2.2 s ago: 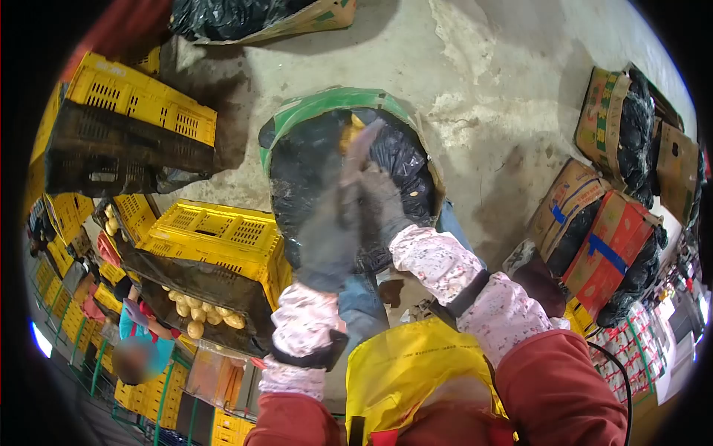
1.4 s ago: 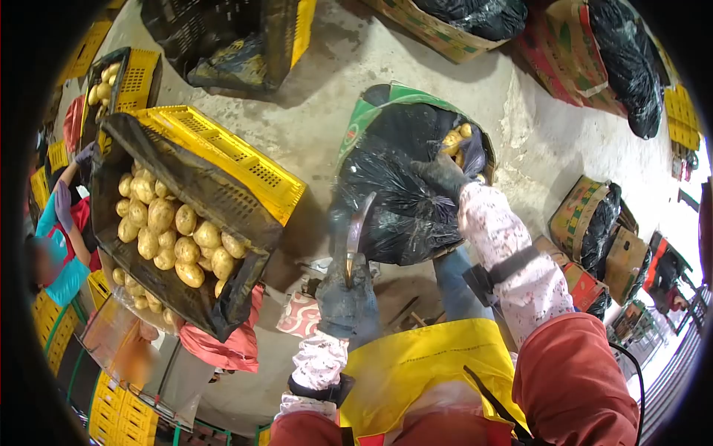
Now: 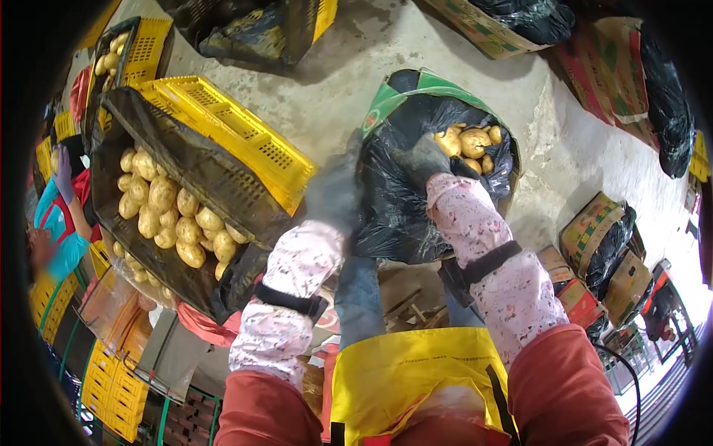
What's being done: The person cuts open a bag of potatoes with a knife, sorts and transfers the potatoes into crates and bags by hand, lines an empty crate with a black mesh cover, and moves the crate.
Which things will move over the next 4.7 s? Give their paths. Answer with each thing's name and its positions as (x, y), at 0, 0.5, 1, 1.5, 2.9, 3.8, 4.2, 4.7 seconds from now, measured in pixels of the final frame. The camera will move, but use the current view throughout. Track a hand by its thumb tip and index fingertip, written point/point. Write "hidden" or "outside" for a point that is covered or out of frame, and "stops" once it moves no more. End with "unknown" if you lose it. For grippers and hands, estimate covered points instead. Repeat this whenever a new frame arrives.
curved knife with wooden handle: hidden hidden hidden hidden (356, 305) hidden hidden (442, 296)
black plastic potato bag: (421, 187) (424, 196) (440, 218) (436, 211) (431, 235) (445, 234) (436, 247) (442, 234)
torn brown paper scrap: hidden hidden (454, 243) (433, 257) hidden (495, 262) stops
left hand: (360, 168)/(358, 133) (358, 209)/(359, 185) (418, 278)/(415, 250) (374, 298)/(369, 289) (360, 319)/(354, 305) (485, 291)/(492, 267) (446, 308)/(456, 287) (441, 313)/(438, 290)
right hand: (392, 152)/(422, 139) (418, 205)/(427, 209) (455, 313)/(461, 290) (432, 304)/(435, 288) (418, 316)/(426, 309) (438, 325)/(445, 325) (458, 357)/(460, 349) (505, 266)/(522, 253)

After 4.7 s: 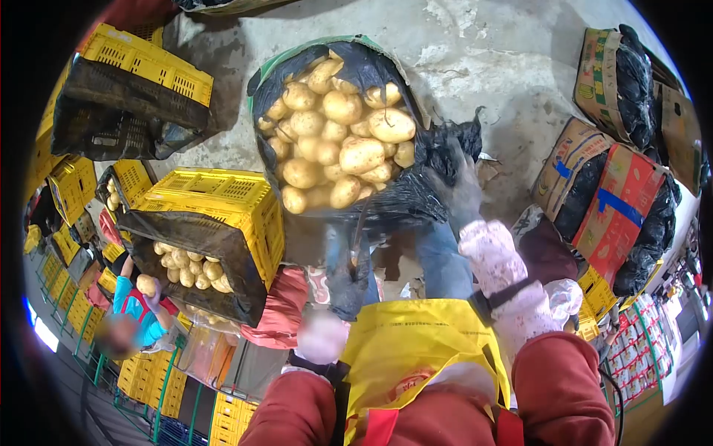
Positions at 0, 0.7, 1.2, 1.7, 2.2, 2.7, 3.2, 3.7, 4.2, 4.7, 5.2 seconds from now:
curved knife with wooden handle: (356, 240) (394, 155) (381, 212) (345, 224) (292, 219) (252, 220) (259, 198) (264, 204) (255, 172) (269, 173) (282, 175)
black plastic potato bag: (373, 173) (338, 145) (349, 154) (330, 155) stops
large blemished potato: hidden hidden hidden hidden hidden hidden hidden hidden hidden (347, 187) (309, 262)
left hand: (365, 259)/(347, 236) (409, 173)/(404, 141) (395, 235)/(393, 210) (349, 248)/(344, 240) (282, 248)/(280, 240) (274, 214)/(272, 203) (282, 254)/(282, 244) (256, 259)/(258, 248) (249, 204)/(249, 193) (298, 251)/(283, 231) (322, 265)/(293, 241)
right hand: (426, 171)/(455, 143) (407, 185)/(410, 193) (415, 255)/(421, 255) (431, 217)/(442, 189) (360, 279)/(362, 273) (345, 261)/(348, 256) (338, 241)/(341, 234) (335, 265)/(338, 249) (359, 215)/(361, 203) (345, 200)/(333, 188) (309, 280)/(306, 254)

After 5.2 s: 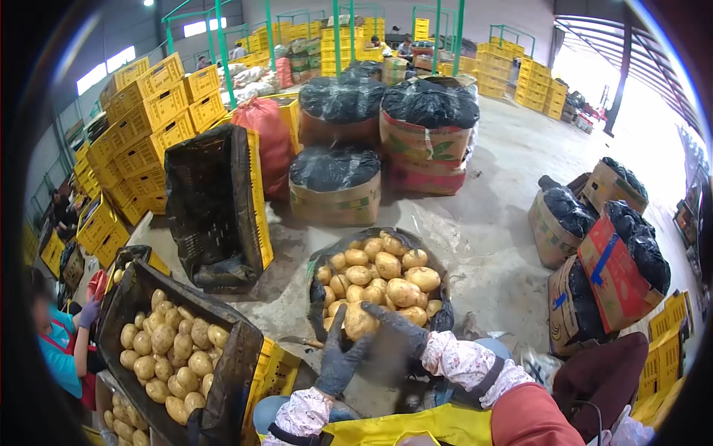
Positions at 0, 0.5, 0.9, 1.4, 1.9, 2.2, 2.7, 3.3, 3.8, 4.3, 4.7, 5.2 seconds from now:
large blemished potato: (360, 321) (362, 322) (358, 324) (356, 328) (274, 389) outside outside outside hidden hidden hidden hidden
left hand: (371, 337)/(346, 306) (365, 338)/(347, 305) (369, 343)/(343, 305) (366, 339)/(349, 314) (260, 395)/(276, 372) outside outside outside unknown
right hand: (367, 308)/(359, 313) (383, 307)/(366, 306) (379, 314)/(366, 304) (376, 314)/(358, 315) (367, 303)/(356, 302) (376, 298)/(369, 304) (365, 306)/(364, 310) (369, 307)/(368, 310) (371, 315)/(370, 316) (397, 334)/(393, 331) (415, 311)/(415, 313) (374, 323)/(370, 308)

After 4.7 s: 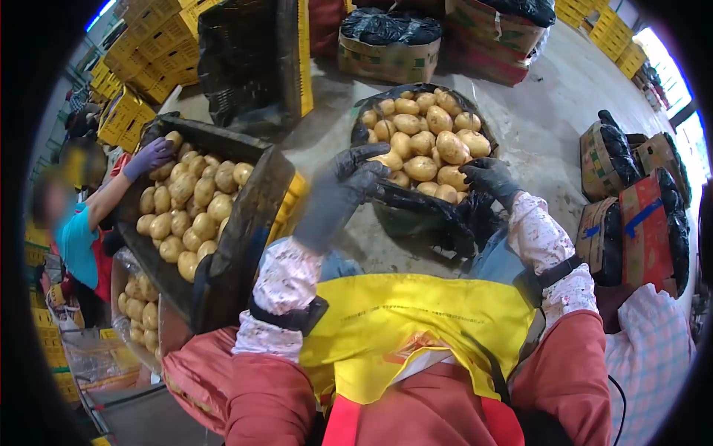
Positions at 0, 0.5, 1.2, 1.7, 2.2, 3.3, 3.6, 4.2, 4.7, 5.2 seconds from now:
round rough potato: hidden (423, 165) (381, 169) (387, 181) (369, 166) hidden hidden hidden hidden hidden
left hand: (383, 175)/(385, 157) (361, 168)/(360, 155) (392, 185)/(380, 148) (397, 203)/(383, 155) (380, 186)/(355, 152) (157, 301)/(157, 289) (230, 373)/(202, 359) (416, 422)/(431, 398) (455, 442)/(483, 413) outside/(487, 418)
right hand: (465, 167)/(463, 171) (415, 176)/(414, 160) (394, 187)/(390, 152) (392, 182)/(387, 158) (405, 156)/(382, 162) (409, 200)/(410, 197) (459, 178)/(453, 171) (465, 178)/(458, 178) stops

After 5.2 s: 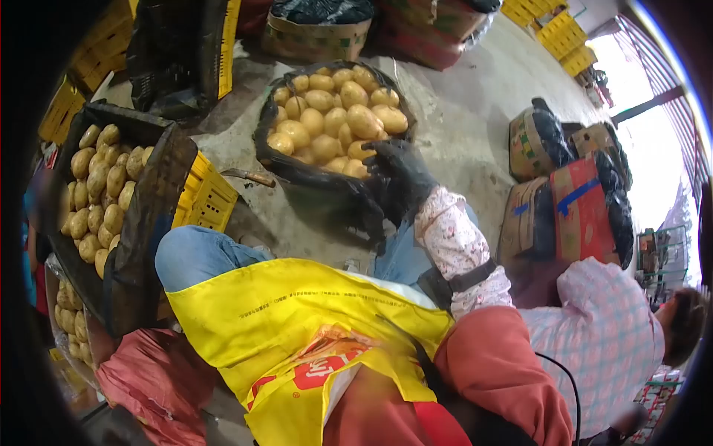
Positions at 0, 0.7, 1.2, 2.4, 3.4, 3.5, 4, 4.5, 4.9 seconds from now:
round brownish potato: hidden (324, 150) (260, 161) (257, 195) (236, 173) (241, 177) (255, 170) (162, 156) (208, 165)
large oval potato: hidden hidden hidden hidden (301, 136) (304, 136) (287, 151) (120, 152) (89, 176)
left hand: outside/(397, 434) (255, 155)/(273, 157) (250, 131)/(274, 136) (281, 165)/(272, 127) (247, 135)/(253, 124) (252, 143)/(257, 130) (284, 169)/(260, 119) (118, 141)/(151, 104) (214, 125)/(225, 113)
right hand: (376, 144)/(368, 147) (312, 160)/(322, 141) (305, 121)/(303, 119) (294, 126)/(280, 143) (281, 139)/(281, 129) (283, 126)/(288, 125) (279, 136)/(280, 124) (297, 146)/(294, 126) (265, 144)/(269, 127)

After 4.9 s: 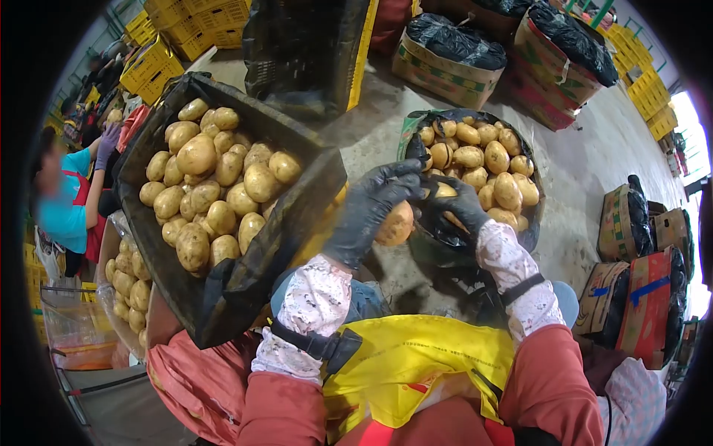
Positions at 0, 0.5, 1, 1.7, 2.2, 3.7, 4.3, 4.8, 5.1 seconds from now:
round brownish potato: (393, 223) (428, 234) (352, 203) (419, 245) hidden (432, 269) (431, 268) (329, 355) (224, 414)
large oblong potato: (442, 192) (451, 206) (259, 139) (258, 147) stops
golden oval potato: hidden hidden hidden hidden hidden (454, 228) (457, 229) (322, 310) (185, 385)
left hand: (413, 185)/(417, 169) (466, 244)/(453, 182) (317, 162)/(331, 136) (438, 213)/(436, 202) (450, 242)/(439, 182) (464, 242)/(458, 216) (453, 229)/(456, 224) (299, 323)/(325, 301) (187, 403)/(191, 380)
right hand: (430, 200)/(429, 178) (495, 201)/(463, 193) (411, 262)/(417, 237) (426, 224)/(433, 208) (478, 190)/(450, 188) (481, 236)/(469, 223) (475, 230)/(461, 229) (458, 217)/(456, 211) (448, 240)/(450, 240)

